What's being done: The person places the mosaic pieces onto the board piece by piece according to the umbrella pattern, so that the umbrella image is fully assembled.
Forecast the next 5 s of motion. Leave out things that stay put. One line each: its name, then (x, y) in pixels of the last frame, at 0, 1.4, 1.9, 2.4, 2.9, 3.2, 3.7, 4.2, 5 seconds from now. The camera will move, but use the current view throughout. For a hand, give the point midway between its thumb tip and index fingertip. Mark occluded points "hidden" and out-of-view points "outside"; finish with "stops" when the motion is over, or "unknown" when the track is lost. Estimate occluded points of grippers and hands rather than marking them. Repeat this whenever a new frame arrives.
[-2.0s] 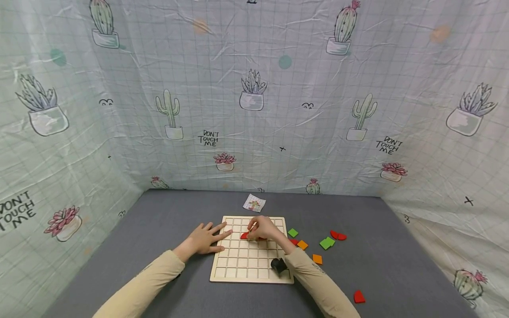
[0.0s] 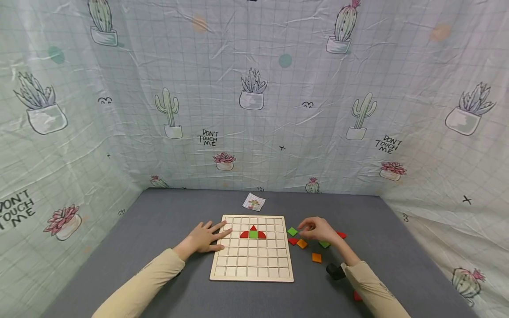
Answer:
red quarter-circle mosaic piece: (334, 233) (334, 233) (328, 232) (328, 232) (328, 232) (326, 230) (316, 229) (303, 230) (273, 238)
right hand: (299, 232) (334, 233) (324, 232) (329, 233) (329, 234) (327, 232) (317, 231) (304, 233) (274, 239)

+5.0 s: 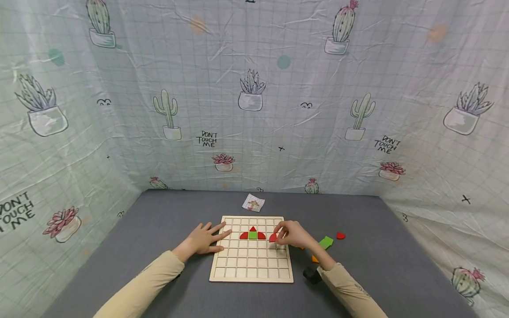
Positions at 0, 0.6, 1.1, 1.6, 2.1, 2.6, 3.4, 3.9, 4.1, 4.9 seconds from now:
red quarter-circle mosaic piece: (273, 238) (254, 243) (243, 244) (236, 243) stops
right hand: (274, 240) (256, 245) (244, 246) (237, 244) (235, 246) (234, 245) (238, 241) (252, 238) (259, 238) (288, 232)

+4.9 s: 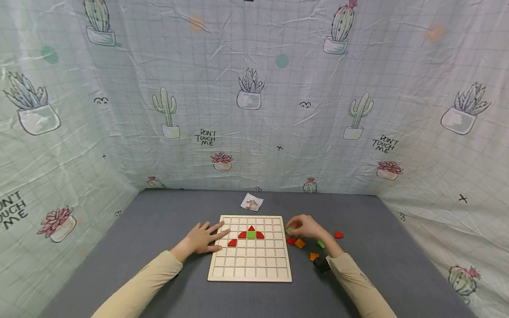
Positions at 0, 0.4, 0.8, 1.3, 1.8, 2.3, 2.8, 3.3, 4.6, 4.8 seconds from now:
green square mosaic piece: (289, 231) (289, 232) (291, 232) (291, 231) (291, 231) (291, 231) (291, 230) (285, 233) (255, 238) (251, 240)
right hand: (286, 231) (287, 232) (290, 233) (289, 233) (292, 232) (293, 232) (292, 232) (286, 233) (257, 240) (253, 241)

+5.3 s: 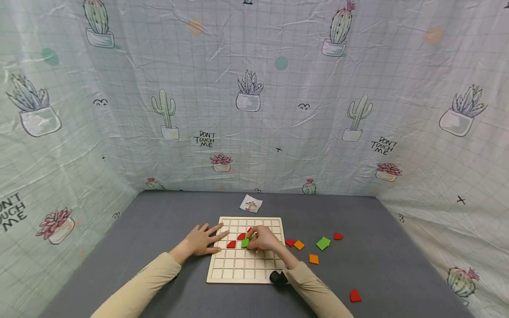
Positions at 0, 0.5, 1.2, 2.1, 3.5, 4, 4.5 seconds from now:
right hand: (246, 245) (242, 246) (241, 246) (247, 244) (301, 254) (312, 262) (314, 264)

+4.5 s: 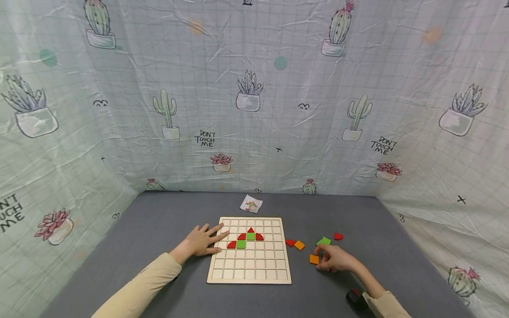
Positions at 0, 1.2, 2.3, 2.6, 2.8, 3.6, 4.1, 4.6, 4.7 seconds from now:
orange square mosaic piece: (314, 260) (311, 260) (290, 249) (282, 246) (276, 246) (259, 244) (253, 244) stops
right hand: (314, 263) (312, 262) (290, 251) (282, 249) (276, 248) (260, 247) (254, 247) stops

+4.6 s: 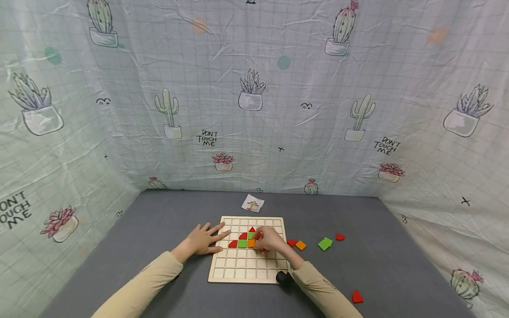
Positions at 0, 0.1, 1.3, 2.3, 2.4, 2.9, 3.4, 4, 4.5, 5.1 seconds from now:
right hand: (252, 246) (251, 245) (252, 243) (271, 244) (274, 245) (296, 245) (309, 244) (318, 242) (323, 244) (322, 246)

